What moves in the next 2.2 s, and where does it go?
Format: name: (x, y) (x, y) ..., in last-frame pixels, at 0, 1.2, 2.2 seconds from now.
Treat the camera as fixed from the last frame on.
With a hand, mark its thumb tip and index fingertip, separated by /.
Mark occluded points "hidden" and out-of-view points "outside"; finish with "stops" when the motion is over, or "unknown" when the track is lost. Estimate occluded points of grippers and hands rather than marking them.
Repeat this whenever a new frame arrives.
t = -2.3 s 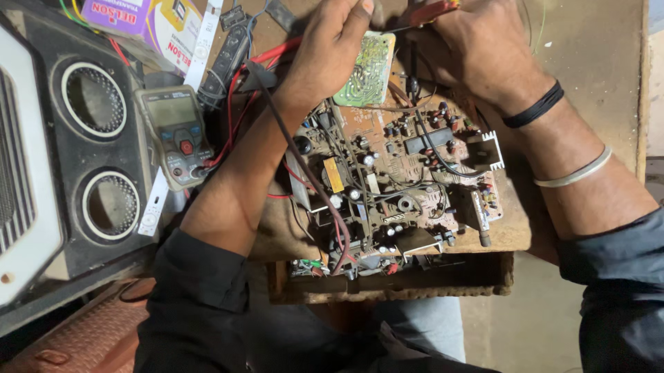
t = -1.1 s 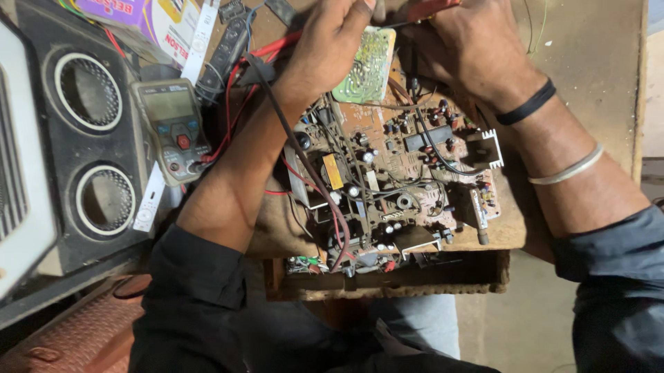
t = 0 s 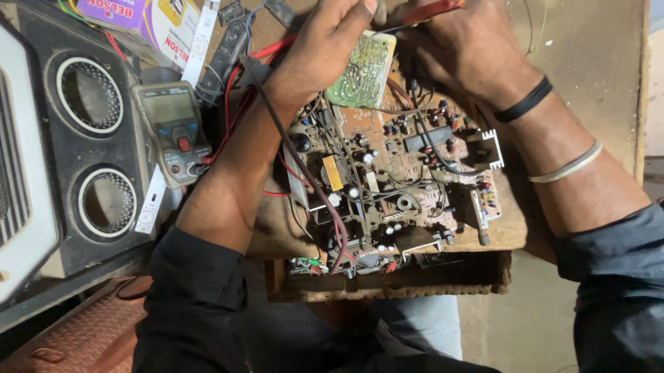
small green circuit board: (362, 70) (362, 69) (382, 69)
red-handled soldering iron: (431, 11) (462, 0) outside
left hand: (374, 1)/(374, 20) (368, 31)/(367, 31) (388, 18)/(396, 13)
right hand: (411, 38)/(407, 26) (464, 41)/outside (494, 25)/outside

